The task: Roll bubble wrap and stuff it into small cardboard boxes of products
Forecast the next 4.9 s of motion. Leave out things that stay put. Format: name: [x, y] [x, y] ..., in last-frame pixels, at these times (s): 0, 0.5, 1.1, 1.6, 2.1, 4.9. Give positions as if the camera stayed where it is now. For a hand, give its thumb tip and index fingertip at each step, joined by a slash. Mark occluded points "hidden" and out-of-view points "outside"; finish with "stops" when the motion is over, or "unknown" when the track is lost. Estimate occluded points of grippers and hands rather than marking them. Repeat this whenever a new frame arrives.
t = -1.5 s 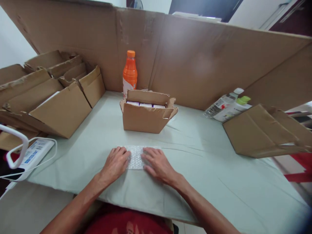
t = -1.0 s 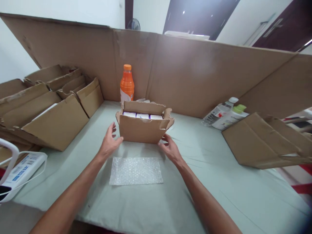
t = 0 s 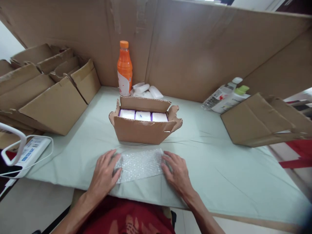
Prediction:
flat bubble wrap sheet: [140, 164] [146, 159] [146, 113] [149, 116] [151, 116] hidden
cardboard box with white product carton: [45, 105] [45, 105] [45, 105] [45, 105] [45, 105] [77, 110]
left hand: [118, 166]/[122, 156] [118, 162]/[119, 151] [123, 108]/[128, 110] [135, 107]/[137, 108] [137, 108]/[135, 112] [77, 124]/[83, 109]
right hand: [163, 162]/[160, 157] [172, 162]/[174, 149] [172, 113]/[166, 118] [169, 119]/[169, 121] [173, 108]/[169, 112] unknown

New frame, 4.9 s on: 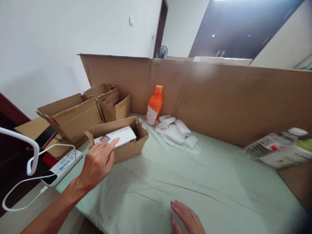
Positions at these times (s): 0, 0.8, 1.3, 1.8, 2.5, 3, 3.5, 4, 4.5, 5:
cardboard box with white product carton: [118, 140] [157, 175] [155, 174] [155, 160] [159, 146] [155, 145] [159, 146] stops
rolled bubble wrap strip: hidden hidden hidden hidden [174, 123] [206, 162] [169, 193] [163, 200] [151, 208] [145, 214]
left hand: [112, 151]/[120, 138] [132, 188]/[127, 170] [131, 186]/[121, 172] [136, 172]/[129, 161] [141, 157]/[134, 151] [141, 157]/[134, 146] [147, 194]/[148, 179] [151, 186]/[156, 180] [146, 172]/[151, 168] [146, 170]/[148, 162]

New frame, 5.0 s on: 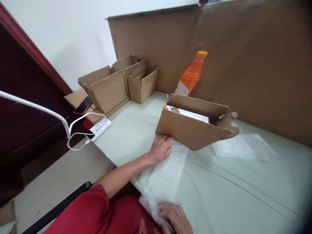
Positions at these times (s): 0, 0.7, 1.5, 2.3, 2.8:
rolled bubble wrap strip: [165, 179] [167, 174] [166, 176] [166, 175] [159, 181]
left hand: [169, 147]/[171, 141] [156, 183]/[163, 172] [154, 188]/[162, 183] [154, 176]/[158, 164] [157, 179]/[155, 159]
right hand: [164, 218]/[160, 214] [171, 185]/[169, 181] [171, 208]/[171, 194] [166, 197]/[164, 188] [173, 193]/[178, 179]

